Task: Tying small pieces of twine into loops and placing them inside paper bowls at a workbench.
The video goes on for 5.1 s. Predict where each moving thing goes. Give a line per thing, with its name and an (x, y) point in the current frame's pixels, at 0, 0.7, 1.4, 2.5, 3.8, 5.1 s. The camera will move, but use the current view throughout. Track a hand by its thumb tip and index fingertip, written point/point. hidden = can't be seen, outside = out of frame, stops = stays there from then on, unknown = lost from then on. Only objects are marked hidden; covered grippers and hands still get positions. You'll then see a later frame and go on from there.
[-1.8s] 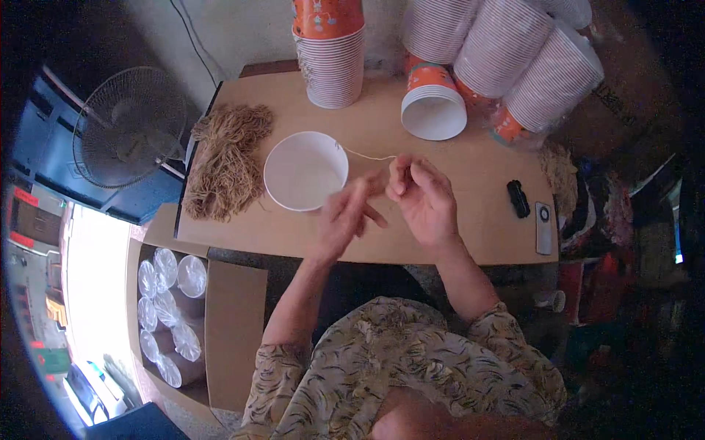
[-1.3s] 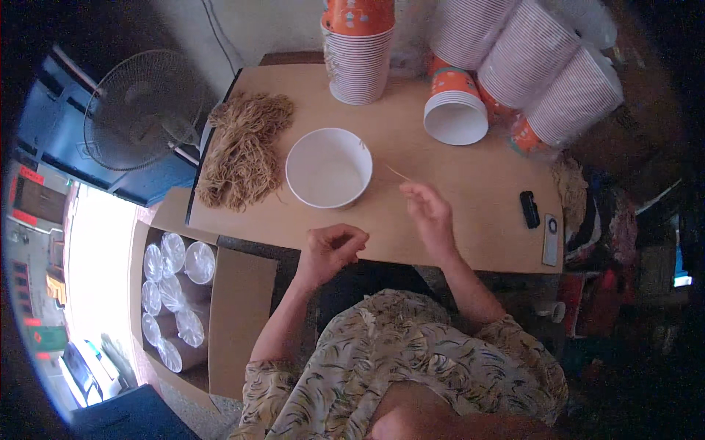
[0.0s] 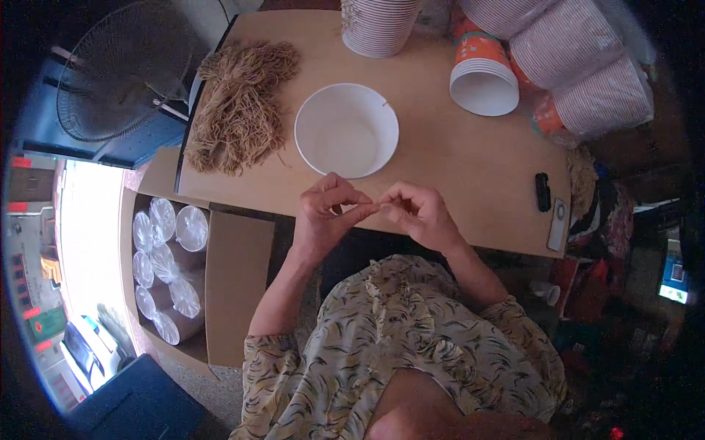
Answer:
orange printed paper bowl with white interior: (346, 130) (346, 130) (349, 161) (348, 166) (341, 128) (344, 128)
short piece of tan twine: (380, 196) (413, 138) (357, 158) (351, 168) (339, 135) (353, 148)
left hand: (370, 206)/(367, 200) (302, 164)/(306, 140) (329, 215)/(336, 202) (336, 222)/(341, 212) (350, 176)/(353, 150) (348, 175)/(352, 157)
right hand: (386, 210)/(382, 206) (430, 144)/(428, 140) (366, 191)/(372, 193) (366, 199)/(372, 200) (385, 175)/(386, 169) (382, 182)/(378, 185)

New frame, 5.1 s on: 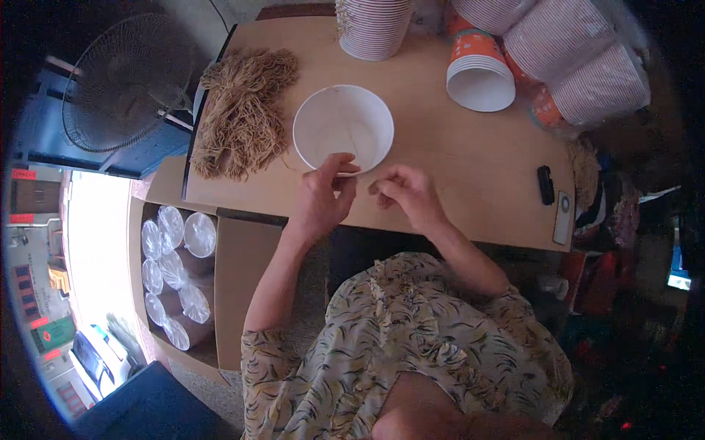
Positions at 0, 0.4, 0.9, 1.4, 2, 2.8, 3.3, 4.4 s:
orange printed paper bowl with white interior: (344, 130) (357, 129) (368, 139) (359, 131) (358, 124) (356, 127) (370, 139) (371, 139)
short piece of tan twine: (354, 148) (374, 160) (374, 149) (368, 161) (363, 150) (366, 158) (369, 153) (373, 157)
left hand: (349, 175)/(353, 157) (362, 169)/(351, 172) (361, 179)/(363, 176) (358, 165)/(356, 150) (362, 152)/(365, 156) (361, 160)/(372, 156) (359, 156)/(364, 168) (361, 163)/(362, 173)
right hand: (383, 181)/(380, 184) (383, 151)/(387, 144) (382, 148)/(384, 142) (381, 165)/(383, 157) (375, 143)/(380, 140) (376, 153)/(381, 153) (380, 142)/(383, 148) (383, 150)/(388, 158)

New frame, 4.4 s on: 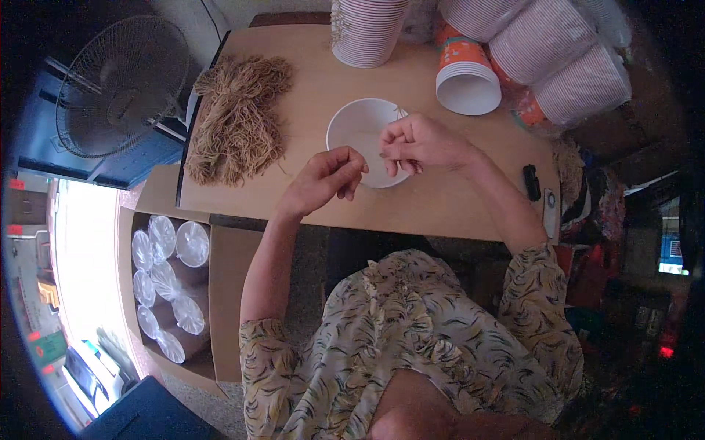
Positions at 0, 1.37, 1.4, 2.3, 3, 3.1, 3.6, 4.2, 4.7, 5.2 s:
orange printed paper bowl with white interior: (371, 142) (372, 141) (374, 141) (390, 156) (391, 156) (391, 156) (392, 156) (397, 158) stops
left hand: (362, 165)/(362, 174) (360, 168)/(364, 170) (360, 167)/(364, 169) (366, 163)/(362, 154) (364, 156)/(365, 160) (367, 155)/(367, 157) (368, 160)/(369, 157) (378, 165)/(378, 161) stops
right hand: (383, 153)/(387, 160) (376, 151)/(377, 151) (376, 151)/(377, 153) (372, 150)/(377, 156) (385, 169)/(382, 157) (378, 174)/(379, 158) (384, 164)/(386, 160) (386, 158)/(387, 162) (391, 144)/(388, 152) (388, 161)/(388, 162)

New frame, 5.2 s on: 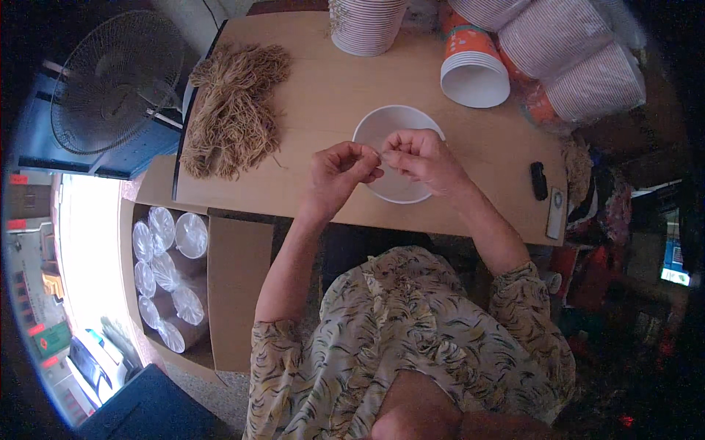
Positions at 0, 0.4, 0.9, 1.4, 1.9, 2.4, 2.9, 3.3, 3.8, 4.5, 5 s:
orange printed paper bowl with white interior: (400, 154) (399, 153) (401, 155) (403, 157) (403, 157) (405, 157) (406, 156) (405, 158) (406, 157) (415, 158) (414, 139)
short piece of tan twine: (382, 154) (382, 158) (381, 158) (380, 158) (382, 155) (379, 157) (377, 154) (383, 153) (386, 149) (416, 150) (403, 101)
left hand: (373, 157)/(374, 157) (372, 157)/(372, 153) (372, 159)/(374, 158) (371, 160)/(372, 157) (373, 161)/(373, 159) (370, 159)/(370, 157) (374, 161)/(374, 152) (377, 161)/(377, 157) (377, 162)/(380, 152) (375, 174)/(375, 170) (386, 169)/(388, 161)
right hand: (385, 156)/(386, 157) (385, 158)/(383, 157) (384, 158)/(385, 157) (387, 151)/(388, 161) (387, 151)/(389, 158) (386, 147)/(384, 155) (387, 153)/(386, 157) (391, 150)/(390, 154) (398, 140)/(394, 143) (436, 141)/(432, 144) (408, 105)/(403, 72)

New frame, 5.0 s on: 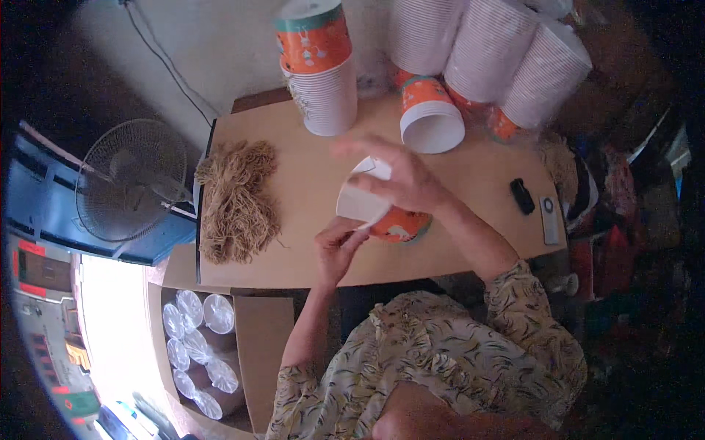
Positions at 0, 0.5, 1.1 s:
orange printed paper bowl with white interior: (383, 201) (372, 139) outside
left hand: (365, 233)/(366, 226) (334, 182)/(341, 179) (254, 19)/(257, 14)
right hand: (357, 181)/(349, 154) (411, 195)/(421, 92) outside

